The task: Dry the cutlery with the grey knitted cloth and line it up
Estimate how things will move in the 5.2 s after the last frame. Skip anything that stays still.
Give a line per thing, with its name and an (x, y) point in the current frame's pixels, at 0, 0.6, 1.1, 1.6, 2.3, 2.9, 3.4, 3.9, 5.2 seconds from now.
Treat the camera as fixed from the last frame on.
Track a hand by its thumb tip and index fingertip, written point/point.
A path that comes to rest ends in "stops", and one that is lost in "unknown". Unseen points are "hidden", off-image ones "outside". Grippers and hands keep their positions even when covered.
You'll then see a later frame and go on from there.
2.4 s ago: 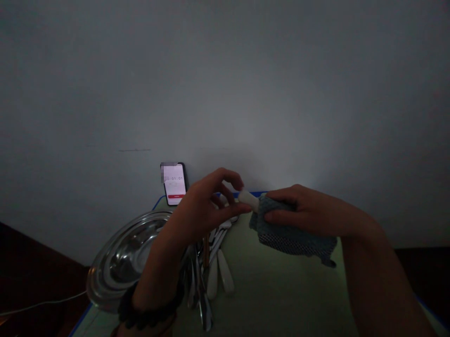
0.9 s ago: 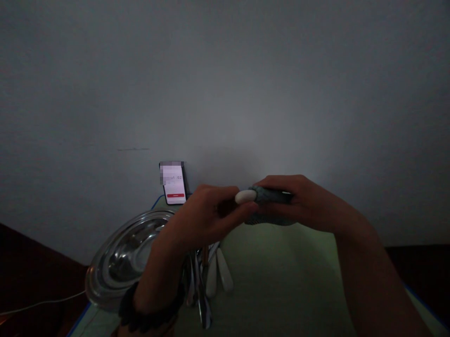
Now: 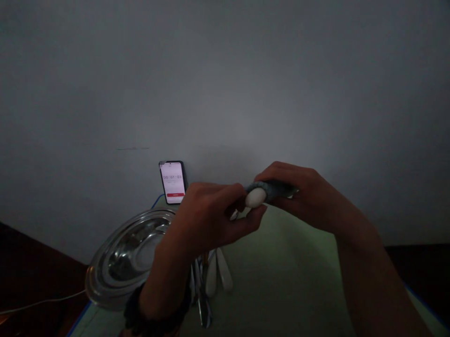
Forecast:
grey knitted cloth: (273, 191) (267, 220) (279, 215) (283, 209) (283, 170) (272, 194) (254, 214) (264, 238) (252, 247)
white-handled fork: (266, 195) (248, 197) (249, 199) (238, 198) (240, 186) (234, 189) (230, 196) (229, 217) (241, 188)
left hand: (258, 207)/(239, 214) (247, 194)/(234, 220) (226, 184)/(214, 209) (199, 180)/(198, 203) (209, 185)/(216, 175) (207, 187)/(214, 177) (214, 191)/(220, 183) (231, 221)/(223, 229) (242, 196)/(237, 210)
right hand: (261, 198)/(255, 189) (250, 212)/(257, 214) (262, 212)/(263, 214) (272, 201)/(269, 210) (301, 144)/(278, 149) (277, 165)/(268, 181) (246, 202)/(244, 217) (240, 233)/(246, 236) (243, 186)/(234, 191)

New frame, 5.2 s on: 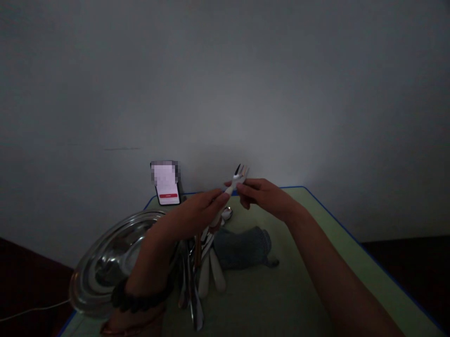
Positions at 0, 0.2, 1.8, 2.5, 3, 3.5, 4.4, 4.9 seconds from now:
grey knitted cloth: (243, 248) (243, 248) (249, 254) (239, 255) (239, 232) (256, 227) stops
white-handled fork: (231, 188) (243, 188) (319, 201) stops
white-handled fork: (214, 260) (214, 260) (214, 260) (214, 260) (214, 260) (214, 260) (214, 260) (228, 255)
pair of wooden chopsticks: (198, 240) (198, 240) (198, 240) (198, 240) (198, 240) (202, 226) (209, 210) (209, 210)
left hand: (233, 197)/(228, 211) (243, 206)/(236, 220) (259, 246)/(260, 236) (218, 209)/(218, 202) (193, 224)/(194, 215) (200, 240)/(204, 238) (213, 238)/(213, 228) (216, 245)/(212, 234)
right hand: (235, 187)/(226, 191) (242, 176)/(243, 185) (312, 201)/(317, 195) (242, 243)/(236, 228) (239, 237)/(233, 227) (218, 259)/(209, 247) (243, 240)/(243, 224) (232, 269)/(235, 265)

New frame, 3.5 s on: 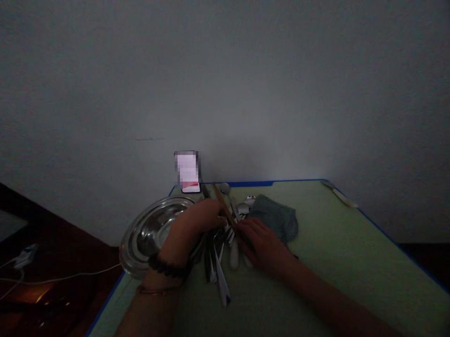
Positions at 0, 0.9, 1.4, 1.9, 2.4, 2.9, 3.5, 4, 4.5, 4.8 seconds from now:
grey knitted cloth: (274, 219) (274, 219) (274, 219) (274, 219) (274, 219) (286, 209) (280, 208) (282, 218) (289, 221) (288, 225)
white-handled fork: (245, 241) (245, 241) (256, 235) (278, 220) (277, 215) (275, 210) (281, 217) (287, 228) (292, 220) (289, 220)
pair of wooden chopsticks: (226, 211) (229, 197) stops
left hand: (223, 224)/(226, 222) (234, 223)/(233, 214) (238, 230)/(232, 219) (239, 221)/(236, 219) (267, 209)/(262, 219) (267, 212)/(267, 212) (266, 226)/(268, 225) (271, 236)/(276, 228) (270, 231)/(267, 220) (269, 231)/(272, 229)
right hand: (241, 241)/(232, 230) (263, 227)/(262, 213) (254, 252)/(256, 249) (279, 225)/(289, 240) (263, 232)/(268, 237) (277, 227)/(277, 220) (288, 210)/(284, 207) (277, 214)/(283, 201) (289, 204)/(283, 211) (283, 213)/(278, 209)

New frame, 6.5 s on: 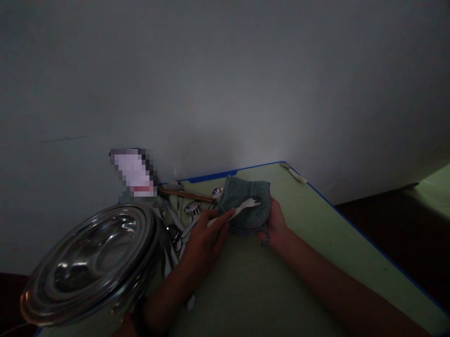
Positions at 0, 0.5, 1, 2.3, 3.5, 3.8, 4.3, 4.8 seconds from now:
left hand: (224, 226)/(233, 210) (221, 222)/(221, 212) (224, 226)/(223, 213) (227, 229)/(226, 216) (225, 227)/(225, 214) (225, 229)/(224, 215) (231, 234)/(229, 208) (214, 219)/(214, 201)
right hand: (252, 193)/(242, 190) (260, 185)/(246, 184) (237, 198)/(238, 192) (246, 189)/(242, 188) (252, 187)/(247, 189) stops

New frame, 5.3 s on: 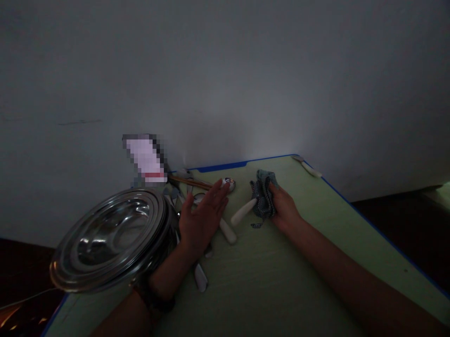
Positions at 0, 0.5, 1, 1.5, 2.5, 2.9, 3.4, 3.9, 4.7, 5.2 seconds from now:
grey knitted cloth: (264, 195) (264, 194) (253, 198) (256, 198) (248, 187) (248, 190) (247, 194) (248, 194) (248, 195) (249, 188)
white-handled fork: (252, 203) (252, 202) (238, 201) (239, 202) (238, 204) (240, 204) (242, 205) (243, 205) (243, 206) (239, 203)
left hand: (192, 190)/(223, 181) (244, 229)/(252, 206) (231, 211)/(236, 200) (233, 214)/(238, 200) (230, 210)/(227, 226) (230, 211)/(228, 229) (234, 221)/(233, 229) stops
right hand: (266, 180)/(263, 180) (267, 180)/(261, 179) (251, 186)/(249, 180) (252, 185)/(251, 183) (250, 190)/(248, 185) (249, 188)/(247, 187) (249, 189)/(246, 190) (248, 191)/(245, 190) (250, 189)/(247, 188) (250, 187)/(245, 186)

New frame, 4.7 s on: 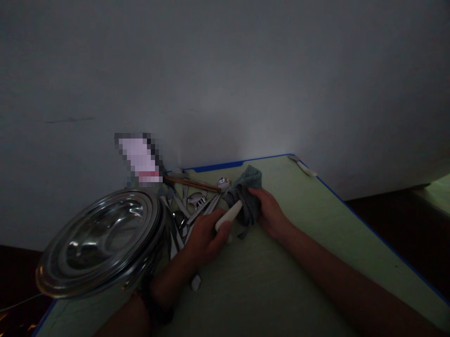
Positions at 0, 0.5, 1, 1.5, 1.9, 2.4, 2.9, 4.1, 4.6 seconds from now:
grey knitted cloth: (244, 195) (245, 189) (228, 142) (230, 150) (228, 159) (235, 163) (229, 160) (240, 149) (236, 152)
white-handled fork: (238, 206) (235, 203) (213, 156) (212, 161) (210, 161) (214, 159) (211, 156) (217, 144) (214, 152)
left hand: (229, 221)/(227, 231) (227, 222)/(225, 231) (203, 163)/(203, 178) (193, 164)/(197, 163) (188, 166)/(186, 160) (194, 162)/(193, 160) (195, 158)/(196, 156) (194, 149)/(193, 141) (207, 158)/(213, 148)
right hand: (246, 189)/(243, 188) (245, 187)/(241, 186) (227, 137)/(224, 137) (234, 156)/(224, 147) (234, 165)/(218, 156) (238, 167)/(223, 163) (236, 163)/(219, 160) (237, 144)/(234, 150) (234, 148)/(229, 152)

